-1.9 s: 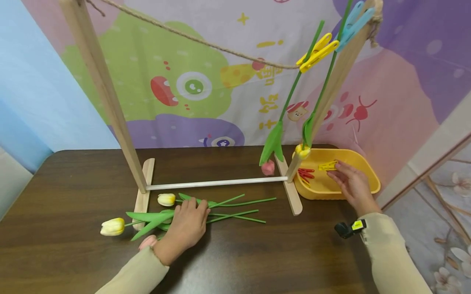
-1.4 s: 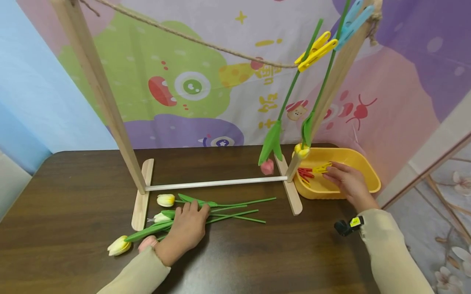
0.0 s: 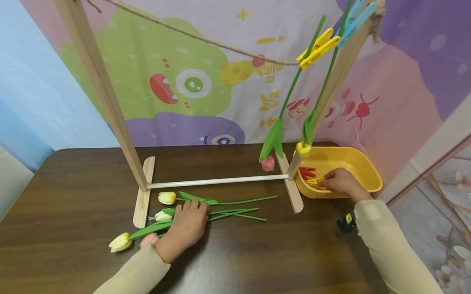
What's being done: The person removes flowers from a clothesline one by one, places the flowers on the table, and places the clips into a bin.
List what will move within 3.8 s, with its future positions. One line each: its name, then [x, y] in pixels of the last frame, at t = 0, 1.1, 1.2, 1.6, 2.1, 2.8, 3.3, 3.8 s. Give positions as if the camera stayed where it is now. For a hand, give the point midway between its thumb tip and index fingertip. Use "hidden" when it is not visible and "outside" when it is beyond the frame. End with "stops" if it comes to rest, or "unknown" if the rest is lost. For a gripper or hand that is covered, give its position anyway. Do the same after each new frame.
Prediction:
left hand: [206, 212] [205, 210] [205, 209] [212, 196] [225, 175] [244, 153] [261, 131] [276, 106]
right hand: [315, 180] [314, 175] [315, 172] [313, 160] [314, 145] [314, 124] [318, 95] [318, 63]

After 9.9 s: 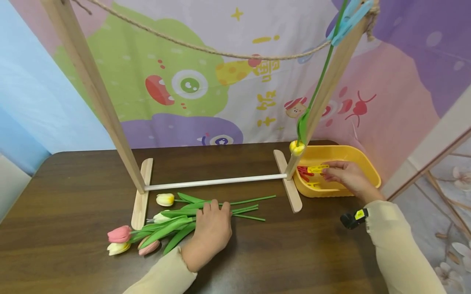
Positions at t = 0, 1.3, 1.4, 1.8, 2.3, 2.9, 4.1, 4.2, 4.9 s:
yellow clothespin: [318, 169] [312, 177] [312, 177] [312, 178] [311, 178] [311, 180] stops
left hand: [227, 210] [224, 214] [224, 214] [223, 212] [222, 213] [221, 212] [232, 200] [234, 197] [258, 161]
right hand: [316, 167] [305, 175] [305, 176] [305, 178] [304, 178] [306, 175] [312, 164] [313, 160] [337, 117]

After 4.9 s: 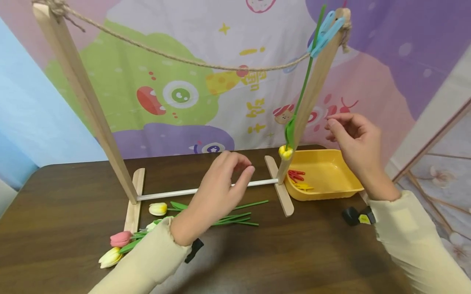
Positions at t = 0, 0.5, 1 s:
left hand: [248, 167] [269, 136] [289, 110]
right hand: [321, 122] [338, 89] [339, 44]

